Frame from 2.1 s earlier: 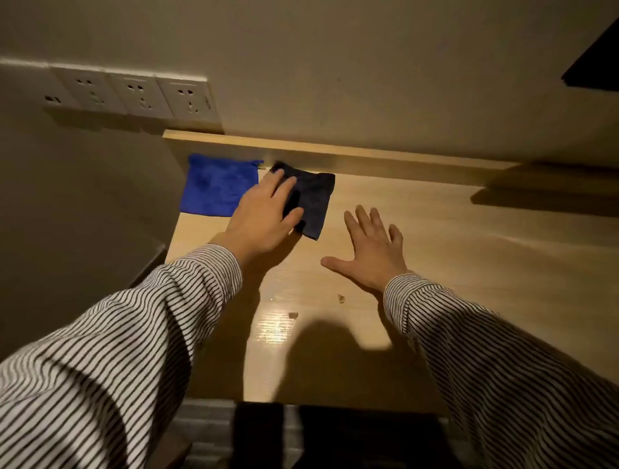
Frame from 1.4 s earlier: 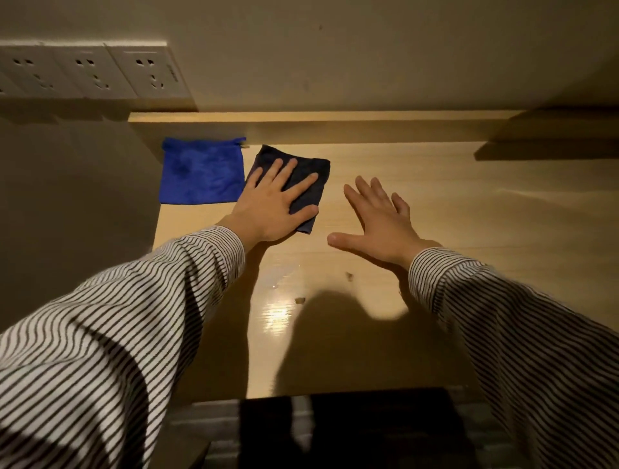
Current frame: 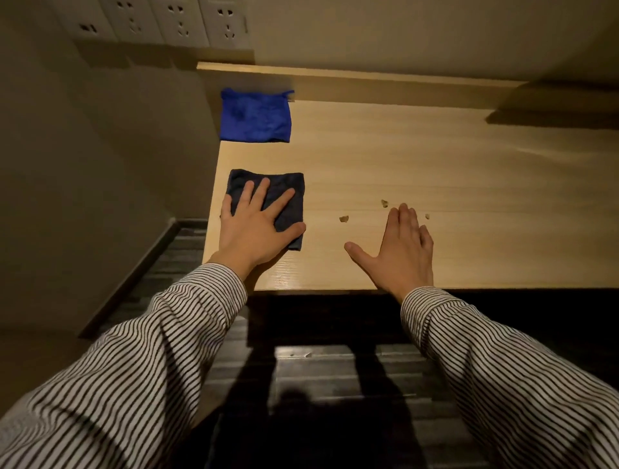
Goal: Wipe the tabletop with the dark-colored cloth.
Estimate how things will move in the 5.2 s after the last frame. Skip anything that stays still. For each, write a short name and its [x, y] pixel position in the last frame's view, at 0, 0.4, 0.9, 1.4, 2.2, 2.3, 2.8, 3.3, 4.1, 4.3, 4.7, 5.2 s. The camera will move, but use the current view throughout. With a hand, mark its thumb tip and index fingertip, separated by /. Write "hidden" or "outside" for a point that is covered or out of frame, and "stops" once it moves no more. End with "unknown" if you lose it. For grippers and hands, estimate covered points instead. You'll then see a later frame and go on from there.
dark navy cloth: [264, 209] [267, 243] [291, 260] [289, 254] [312, 196] [327, 148] [321, 108] [324, 140] [319, 257] [320, 272] [364, 205] [359, 114]
left hand: [301, 220]/[288, 186] [302, 251]/[286, 218] [331, 266]/[307, 228] [235, 221]/[230, 190] [269, 201]/[263, 175] [271, 201]/[263, 175] [273, 200]/[264, 176] [274, 201]/[263, 175] [273, 200]/[265, 179] [266, 199]/[258, 182] [315, 190]/[302, 165] [319, 191]/[297, 167]
right hand: [350, 241]/[399, 210] [351, 242]/[400, 210] [359, 239]/[397, 209] [272, 293]/[272, 236] [314, 182]/[316, 200] [329, 135]/[325, 146] [322, 108]/[312, 103] [318, 155]/[304, 138] [316, 278]/[300, 248] [321, 289]/[305, 272] [373, 200]/[356, 191] [359, 120]/[348, 110]

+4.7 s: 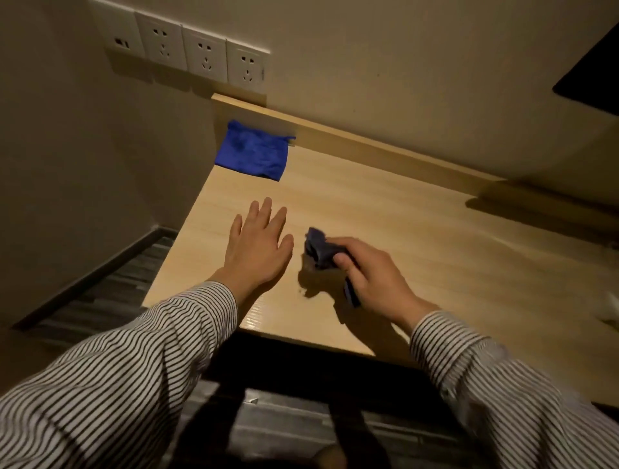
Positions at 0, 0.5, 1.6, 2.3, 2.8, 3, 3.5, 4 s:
dark navy cloth: [328, 258] [350, 172] [337, 283] [326, 337] [399, 211] [390, 186] [391, 197] [390, 279]
left hand: [289, 232]/[283, 206] [292, 234]/[279, 206] [294, 235]/[280, 208] [301, 238]/[292, 218] [336, 248]/[322, 219] stops
right hand: [337, 255]/[324, 243] [348, 178]/[340, 166] [334, 297]/[317, 274] [341, 344]/[325, 327] [409, 208]/[397, 198] [398, 183]/[389, 176] [389, 207]/[374, 194] [392, 296]/[374, 271]

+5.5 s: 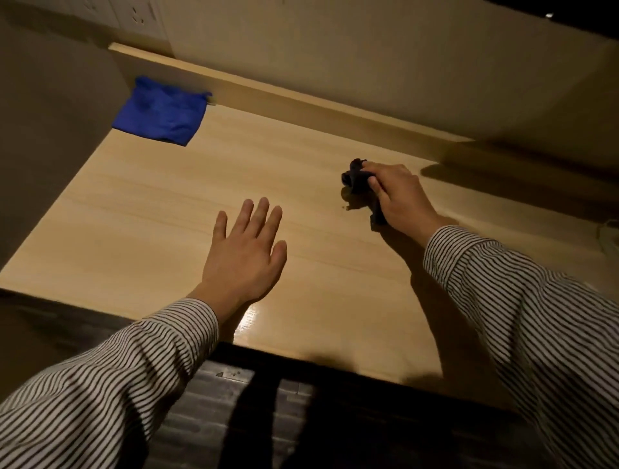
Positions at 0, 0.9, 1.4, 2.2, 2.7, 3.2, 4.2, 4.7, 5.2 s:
dark navy cloth: [364, 186] [343, 230] [331, 325] [393, 240] [387, 168] [390, 188] [372, 347] [307, 364] [261, 248]
left hand: [281, 238]/[274, 204] [283, 238]/[275, 204] [283, 240]/[276, 207] [332, 255]/[324, 219] [329, 257]/[322, 223] [331, 259]/[324, 225] [326, 265]/[323, 234] [312, 350]/[342, 352] [205, 197]/[249, 196]
right hand: [374, 179]/[362, 169] [344, 246]/[326, 224] [331, 351]/[311, 325] [407, 244]/[387, 227] [390, 172]/[377, 158] [394, 199]/[376, 182] [373, 381]/[352, 346] [320, 415]/[308, 365] [300, 207]/[269, 233]

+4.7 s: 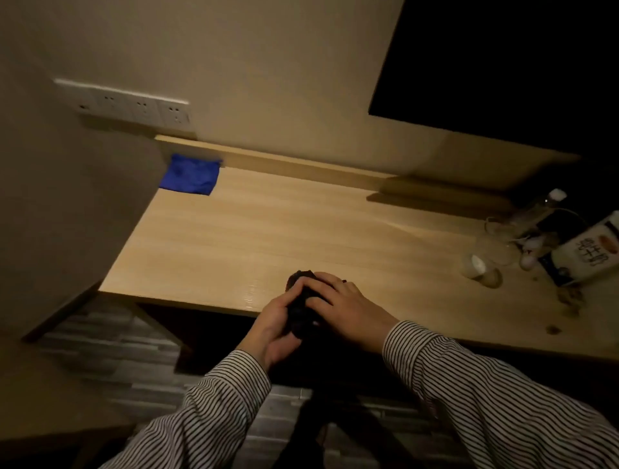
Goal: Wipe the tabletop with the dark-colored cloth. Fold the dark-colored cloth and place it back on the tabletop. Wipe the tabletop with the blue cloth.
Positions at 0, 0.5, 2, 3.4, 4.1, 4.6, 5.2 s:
dark navy cloth: [305, 304] [275, 240] [244, 185] stops
bright blue cloth: [191, 175] [191, 175] [195, 177] [150, 267] [204, 209] [209, 221] [208, 227]
left hand: [306, 284]/[322, 289] [254, 213]/[269, 214] [207, 180]/[212, 167] [162, 275]/[171, 252] [204, 206]/[213, 195] [173, 221]/[170, 202] [174, 221]/[170, 202]
right hand: [313, 316]/[305, 298] [294, 215]/[279, 230] [222, 246]/[245, 224] [247, 271]/[256, 253] [246, 235]/[251, 219] [186, 225]/[189, 205] [179, 240]/[191, 209]

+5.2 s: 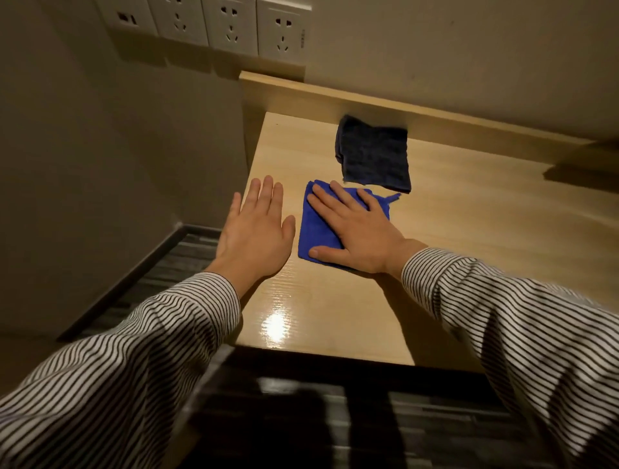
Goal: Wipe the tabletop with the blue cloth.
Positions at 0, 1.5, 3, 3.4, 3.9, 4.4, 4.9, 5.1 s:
bright blue cloth: [341, 222] [391, 205] [478, 186] [449, 154] [452, 223] [459, 327] [510, 345] [507, 241]
left hand: [288, 212]/[274, 180] [333, 235]/[313, 198] [387, 232]/[354, 199] [388, 232]/[354, 198] [389, 234]/[355, 200] [395, 240]/[367, 208] [445, 256]/[416, 218] [448, 258]/[416, 219]
right hand: [309, 248]/[312, 194] [364, 223]/[354, 192] [475, 164]/[460, 171] [436, 165]/[425, 144] [441, 244]/[422, 218] [447, 361]/[421, 321] [516, 331]/[492, 326] [513, 229]/[494, 227]

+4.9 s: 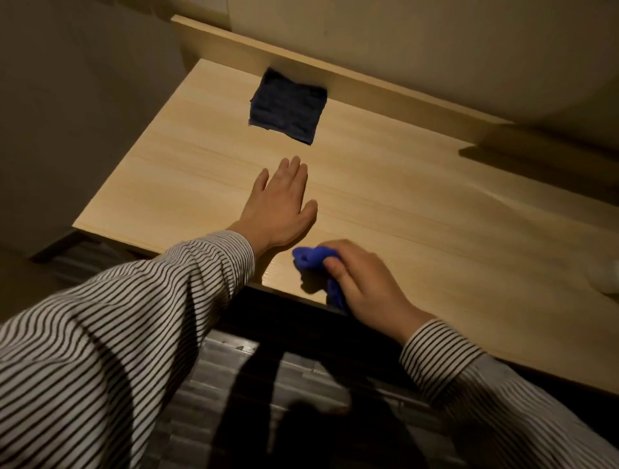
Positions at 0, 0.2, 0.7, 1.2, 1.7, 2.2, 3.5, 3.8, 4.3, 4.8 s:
bright blue cloth: [324, 270] [366, 189] [378, 130] [375, 155] [364, 244] [353, 294] [425, 151] [424, 180] [416, 263] [411, 313]
left hand: [314, 199]/[302, 165] [317, 201]/[304, 166] [317, 204]/[304, 167] [318, 204]/[304, 167] [319, 202]/[304, 168] [316, 200]/[303, 168] [356, 202]/[343, 170] [357, 202]/[344, 170] [360, 204]/[345, 170] [386, 212]/[376, 176]
right hand: [329, 257]/[314, 252] [369, 176]/[357, 175] [365, 125]/[357, 110] [363, 163]/[354, 139] [346, 254]/[337, 224] [337, 303]/[326, 278] [413, 159]/[403, 136] [413, 193]/[401, 166] [402, 274]/[388, 244] [399, 328]/[381, 300]

